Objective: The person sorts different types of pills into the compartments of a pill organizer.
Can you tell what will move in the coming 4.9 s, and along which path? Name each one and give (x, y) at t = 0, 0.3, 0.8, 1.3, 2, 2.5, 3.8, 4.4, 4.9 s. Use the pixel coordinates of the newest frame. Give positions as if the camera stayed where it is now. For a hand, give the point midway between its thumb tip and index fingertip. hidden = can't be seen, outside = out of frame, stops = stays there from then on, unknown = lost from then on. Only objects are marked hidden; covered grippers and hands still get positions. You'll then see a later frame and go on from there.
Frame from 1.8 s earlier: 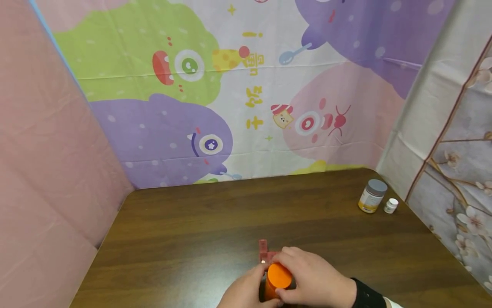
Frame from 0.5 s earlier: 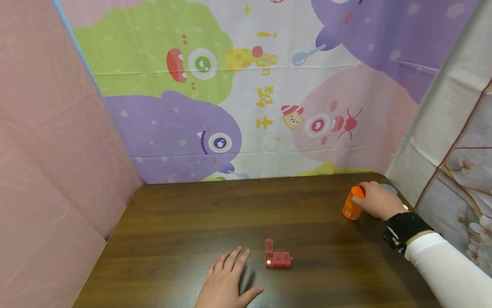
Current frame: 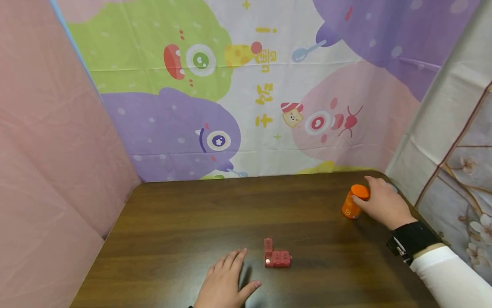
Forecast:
left hand: (251, 259) (257, 258) (269, 245) (268, 245) (269, 254) stops
right hand: (350, 187) (322, 212) (275, 253) (276, 254) (275, 254) (274, 255) (275, 253) (273, 240) (274, 239)

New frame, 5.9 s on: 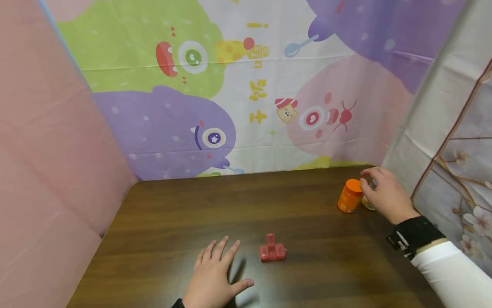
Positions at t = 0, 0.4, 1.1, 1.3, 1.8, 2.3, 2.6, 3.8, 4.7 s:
gray pill bottle with white and yellow label: (367, 201) (367, 201) (372, 204) (369, 217) (291, 266) (256, 277) stops
gray bottle cap with orange lining: (380, 184) (380, 184) (381, 192) (380, 206) (302, 252) (265, 263) stops
left hand: (244, 254) (240, 257) (239, 258) (240, 258) (259, 261) (268, 258) (266, 260) stops
right hand: (352, 177) (362, 176) (364, 188) (362, 201) (289, 245) (254, 252) (254, 254) (258, 253) (255, 248)

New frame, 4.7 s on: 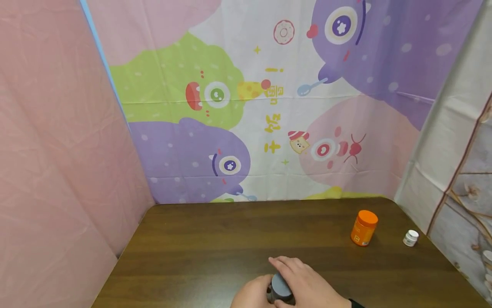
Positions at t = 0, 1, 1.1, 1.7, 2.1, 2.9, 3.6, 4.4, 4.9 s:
gray pill bottle with white and yellow label: (277, 294) (276, 294) (276, 294) (282, 291) (282, 291) (283, 292) (272, 284) (269, 275) (271, 275)
gray bottle cap with orange lining: (281, 286) (282, 286) (282, 286) (302, 269) (326, 269) (332, 276) (330, 275) hidden hidden
left hand: (278, 287) (277, 287) (277, 287) (281, 288) (281, 288) (282, 288) (273, 278) (267, 269) (271, 270)
right hand: (268, 272) (270, 279) (270, 279) (288, 263) (312, 262) (319, 269) (311, 264) (296, 268) (303, 267)

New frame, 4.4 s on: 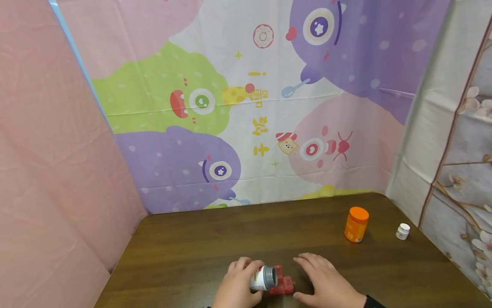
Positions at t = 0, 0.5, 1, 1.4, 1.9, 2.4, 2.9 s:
gray pill bottle with white and yellow label: (262, 278) (265, 278) (266, 277) (268, 275) stops
left hand: (260, 273) (264, 273) (264, 272) (263, 268) (264, 265) stops
right hand: (289, 270) (296, 268) (297, 269) stops

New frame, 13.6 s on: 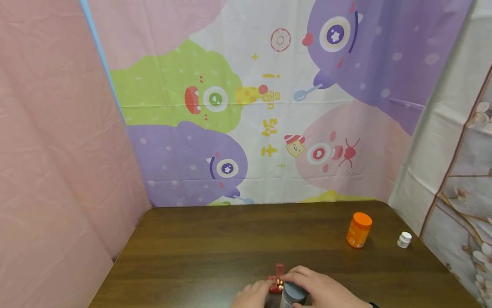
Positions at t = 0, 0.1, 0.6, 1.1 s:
gray pill bottle with white and yellow label: (290, 300) (300, 297) (365, 263) (385, 243)
gray bottle cap with orange lining: (294, 291) (305, 286) (372, 250) (391, 229)
right hand: (281, 285) (290, 279) (355, 244) (376, 223)

